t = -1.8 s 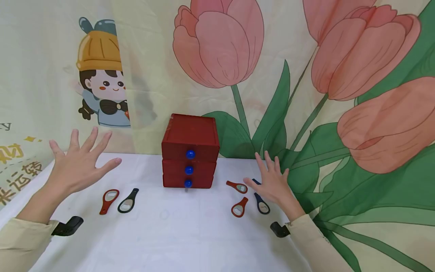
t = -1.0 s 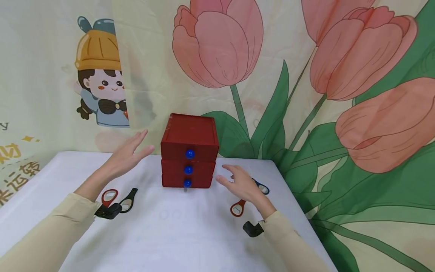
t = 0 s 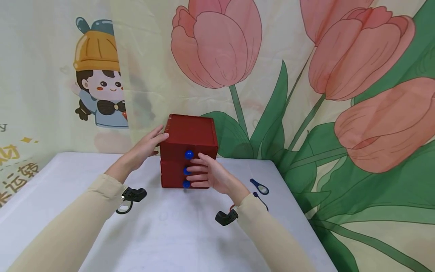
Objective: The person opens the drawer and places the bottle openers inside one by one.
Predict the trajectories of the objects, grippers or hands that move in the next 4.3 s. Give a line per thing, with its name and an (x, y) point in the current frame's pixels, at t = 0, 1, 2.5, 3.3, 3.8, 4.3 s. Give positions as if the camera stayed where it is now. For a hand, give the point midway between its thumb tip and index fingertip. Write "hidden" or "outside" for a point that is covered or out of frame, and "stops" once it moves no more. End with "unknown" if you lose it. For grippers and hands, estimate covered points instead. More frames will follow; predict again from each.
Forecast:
red drawer with blue knob: (189, 152) (189, 152) (189, 154) (188, 159) (189, 161) (188, 163)
right hand: (192, 158) (184, 155) (185, 157) (184, 164) (184, 167) (184, 170)

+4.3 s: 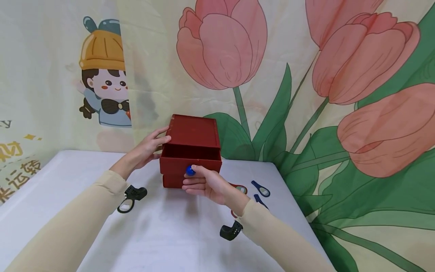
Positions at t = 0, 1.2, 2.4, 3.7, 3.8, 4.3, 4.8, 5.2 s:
red drawer with blue knob: (190, 163) (190, 169) stops
right hand: (187, 171) (186, 182) (191, 191) (258, 196) (259, 198) (257, 202) stops

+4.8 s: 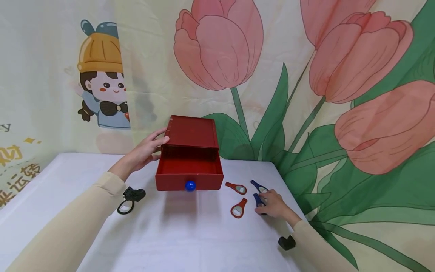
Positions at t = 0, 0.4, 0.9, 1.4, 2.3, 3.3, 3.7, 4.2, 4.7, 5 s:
blue bottle opener: (260, 202) (259, 202) (260, 203) (257, 193) (243, 158) (204, 151) (192, 155) (184, 160) (176, 169) (175, 170)
right hand: (256, 203) (256, 205) (257, 206) (254, 196) (241, 159) (203, 151) (190, 155) (181, 161) (174, 170) (172, 171)

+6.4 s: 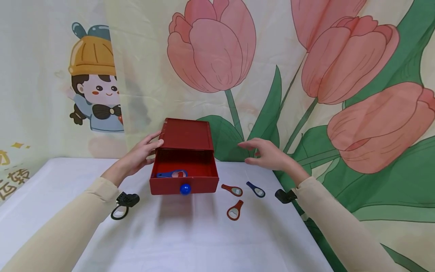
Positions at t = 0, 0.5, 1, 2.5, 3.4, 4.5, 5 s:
blue bottle opener: (256, 190) (256, 190) (256, 190) (254, 188) (252, 172) (235, 156) (218, 155)
right hand: (241, 154) (251, 161) (254, 172) (251, 190) (249, 174) (233, 157) (216, 157)

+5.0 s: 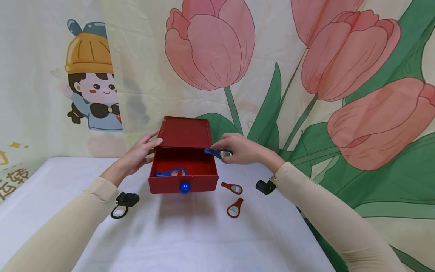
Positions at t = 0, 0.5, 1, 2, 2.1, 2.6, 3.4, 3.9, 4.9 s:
blue bottle opener: (217, 153) (201, 159) (195, 161) (188, 168) stops
right hand: (215, 155) (199, 159) (195, 163) (187, 170) (186, 171) (188, 169) (221, 160) (220, 179) (194, 199)

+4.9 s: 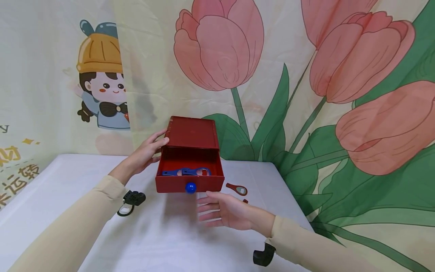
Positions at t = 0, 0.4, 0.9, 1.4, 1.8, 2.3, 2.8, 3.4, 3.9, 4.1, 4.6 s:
red drawer with blue knob: (190, 175) (190, 175) (190, 174) (189, 171) (188, 168) (189, 160) (190, 156) stops
right hand: (199, 199) (192, 194) (188, 188) (183, 184) (184, 177) (184, 166) (185, 159) (186, 157) (188, 159) (192, 164) (194, 175)

